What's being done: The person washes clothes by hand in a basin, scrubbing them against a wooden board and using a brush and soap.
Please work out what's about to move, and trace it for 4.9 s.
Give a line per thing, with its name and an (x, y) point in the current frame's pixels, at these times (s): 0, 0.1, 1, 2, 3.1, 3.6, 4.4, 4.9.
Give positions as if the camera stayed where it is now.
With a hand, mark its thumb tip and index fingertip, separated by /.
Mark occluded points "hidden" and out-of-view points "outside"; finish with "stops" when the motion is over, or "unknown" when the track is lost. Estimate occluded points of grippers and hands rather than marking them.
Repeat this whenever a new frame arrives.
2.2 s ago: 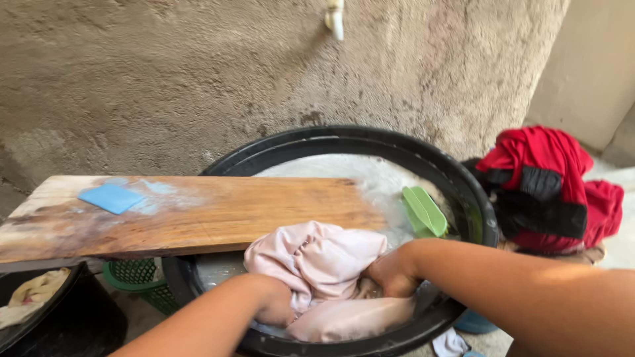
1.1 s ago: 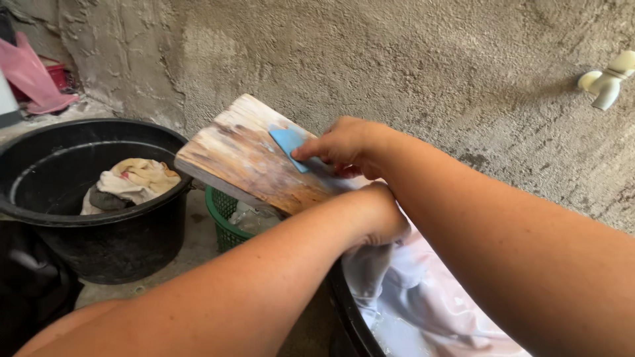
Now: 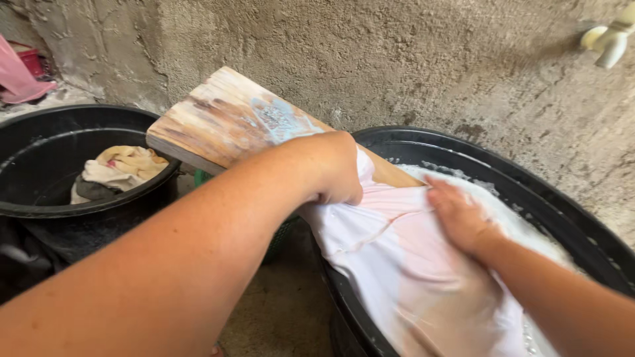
pale pink and white garment: (417, 263) (415, 259) (400, 264) (412, 288) (438, 283) (420, 283) (429, 276) (432, 271)
blue soap bar: hidden hidden hidden (431, 234) (369, 169) stops
green scrub brush: (600, 317) (600, 317) (600, 317) (600, 317) (490, 225) (487, 274) (472, 211) (482, 218)
left hand: (349, 202)/(333, 185) (348, 205)/(335, 188) (351, 227)/(345, 208) (392, 237)/(387, 189) (385, 233)/(380, 213) (379, 239)/(373, 221) (377, 247)/(372, 231) (377, 248)/(372, 233)
right hand: (425, 192)/(421, 175) (431, 186)/(435, 176) (418, 192)/(415, 181) (426, 204)/(437, 218) (484, 197)/(488, 172) (464, 263)/(466, 218) (460, 216)/(460, 196) (469, 204)/(476, 193)

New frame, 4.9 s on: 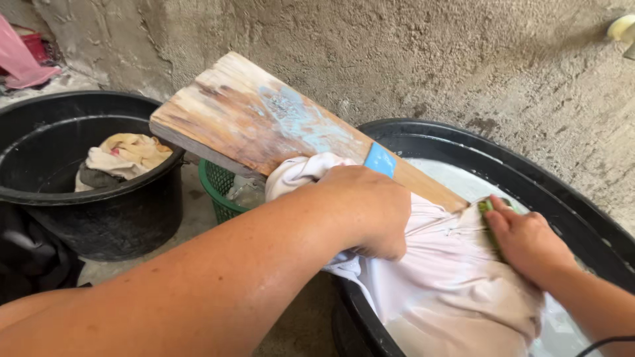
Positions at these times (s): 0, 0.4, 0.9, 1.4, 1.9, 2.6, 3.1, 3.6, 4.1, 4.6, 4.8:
pale pink and white garment: (442, 273) (437, 277) (452, 276) (457, 293) (449, 293) (444, 278) (444, 279) (449, 286) (450, 304) (431, 283) (441, 278)
green scrub brush: (492, 220) (480, 226) (512, 244) (516, 203) (522, 246) (475, 218) (492, 247) (520, 268) outside (432, 198) (504, 245)
left hand: (384, 247)/(379, 231) (380, 246)/(376, 232) (387, 248)/(379, 229) (395, 253)/(378, 243) (392, 250)/(377, 230) (397, 248)/(377, 229) (394, 251)/(373, 230) (399, 247)/(373, 232) (419, 183)/(403, 190) (379, 221)/(359, 205) (381, 234)/(355, 212)
right hand: (478, 205)/(485, 194) (469, 222)/(472, 207) (495, 218)/(503, 215) (533, 169)/(505, 179) (493, 227)/(498, 208) (471, 251)/(464, 219) (478, 251)/(469, 228) (505, 251)/(497, 229) (600, 189)/(583, 205) (431, 224)/(427, 196) (474, 209)/(474, 192)

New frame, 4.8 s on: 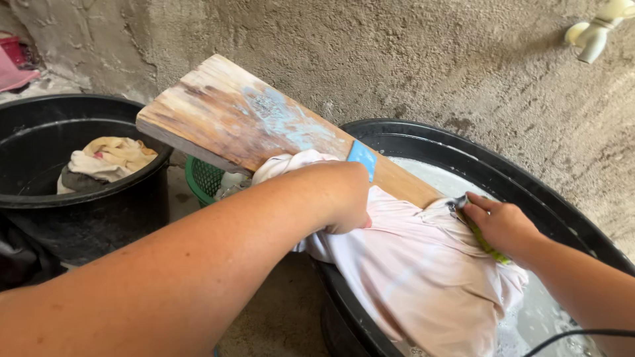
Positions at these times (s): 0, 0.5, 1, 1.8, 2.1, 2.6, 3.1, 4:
pale pink and white garment: (422, 268) (425, 271) (454, 298) (454, 298) (454, 298) (454, 298) (454, 298) (423, 293)
green scrub brush: (484, 238) (513, 230) (577, 199) (523, 263) (519, 266) (514, 259) (519, 257) (589, 280)
left hand: (369, 229)/(344, 208) (360, 224)/(348, 212) (491, 175)/(491, 185) (486, 168)/(493, 161) (492, 170)/(496, 162) (492, 157)/(489, 154) (501, 160)/(496, 152) (458, 289)/(459, 286)
right hand: (458, 205)/(459, 189) (506, 199)/(500, 200) (610, 173)/(537, 154) (509, 289)/(490, 231) (507, 292)/(485, 229) (492, 281)/(486, 207) (494, 280)/(492, 200) (565, 268)/(567, 208)

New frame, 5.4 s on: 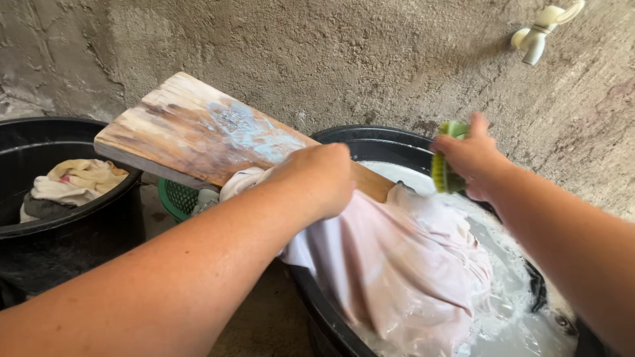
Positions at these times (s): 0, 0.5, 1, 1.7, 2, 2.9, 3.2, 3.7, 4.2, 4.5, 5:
pale pink and white garment: (397, 258) (392, 259) (393, 259) (382, 255) (392, 263) (453, 293) (490, 297) (557, 290) (473, 330) (479, 353) (453, 313)
green scrub brush: (449, 157) (448, 219) (444, 218) (416, 185) (402, 185) outside stops
left hand: (349, 181)/(340, 168) (312, 197)/(313, 191) (310, 200)/(310, 200) (315, 201)/(315, 201) (317, 206)/(316, 200) (481, 236)/(435, 222) (499, 261)/(475, 268) outside outside (531, 346)/outside (425, 230)/(421, 259)
right hand: (427, 147)/(459, 118) (430, 202)/(428, 180) (427, 208)/(426, 189) (409, 208)/(405, 183) (397, 200)/(398, 186) (558, 203)/(542, 208) (625, 212)/(594, 209) (569, 325)/(514, 309) (589, 302)/(544, 274) outside (580, 255)/(555, 286)

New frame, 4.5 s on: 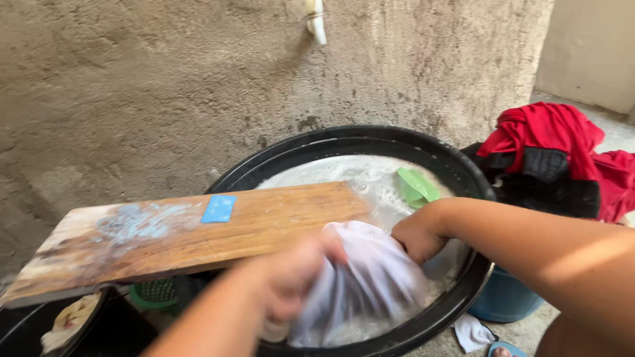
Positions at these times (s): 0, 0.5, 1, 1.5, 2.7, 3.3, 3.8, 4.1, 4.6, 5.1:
pale pink and white garment: (357, 278) (304, 265) (335, 213) (388, 250) (346, 240) (307, 267) (281, 252) (283, 256) (312, 280) (306, 251)
left hand: (340, 258)/(362, 268) (241, 226)/(263, 242) (266, 132)/(300, 155) (343, 282)/(354, 276) (306, 234)/(273, 189) (259, 152)/(299, 164) (182, 179)/(237, 190) (169, 207)/(208, 215) (248, 244)/(284, 240) (287, 227)/(314, 229)
right hand: (410, 275)/(400, 270) (358, 175)/(371, 201) (364, 156)/(342, 158) (368, 205)/(367, 182) (353, 137)/(359, 158) (316, 252)/(311, 260) (318, 164)/(294, 190) (368, 139)/(349, 125) (345, 258)/(371, 256) (337, 161)/(322, 190)

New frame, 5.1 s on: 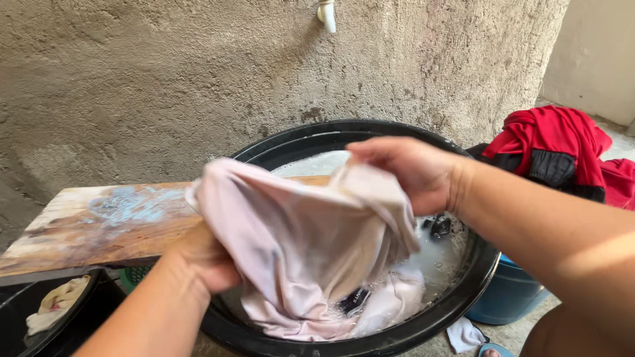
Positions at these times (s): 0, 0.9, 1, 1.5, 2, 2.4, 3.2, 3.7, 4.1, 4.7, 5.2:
pale pink and white garment: (313, 243) (321, 257) (317, 266) (323, 287) (290, 240) (273, 254) (273, 246) (281, 245) (276, 246) (274, 249) (290, 259)
blue soap bar: (217, 193) (217, 193) (217, 193) (217, 193) (217, 193) (200, 190) (264, 182) (305, 177) (311, 160) (197, 197) (197, 197)
green scrub brush: (413, 177) (413, 177) (413, 177) (413, 177) (413, 177) (413, 177) (413, 177) (413, 177) (413, 177) (396, 174) (260, 202)
left hand: (293, 217)/(320, 220) (201, 259)/(202, 262) (223, 266)/(209, 259) (287, 296)/(285, 293) (228, 204)/(220, 205) (241, 226)/(232, 217) (214, 243)/(228, 230) (220, 240)/(231, 236) (218, 236)/(221, 231) (231, 234)/(220, 229) (239, 238)/(227, 227)
right hand: (349, 150)/(332, 180) (405, 169)/(398, 173) (394, 222)/(390, 218) (387, 298)/(372, 285) (283, 150)/(292, 148) (196, 193)/(220, 185) (292, 189)/(293, 179) (296, 182)/(300, 167) (315, 159)/(318, 149) (388, 190)/(404, 163) (272, 220)/(260, 193)

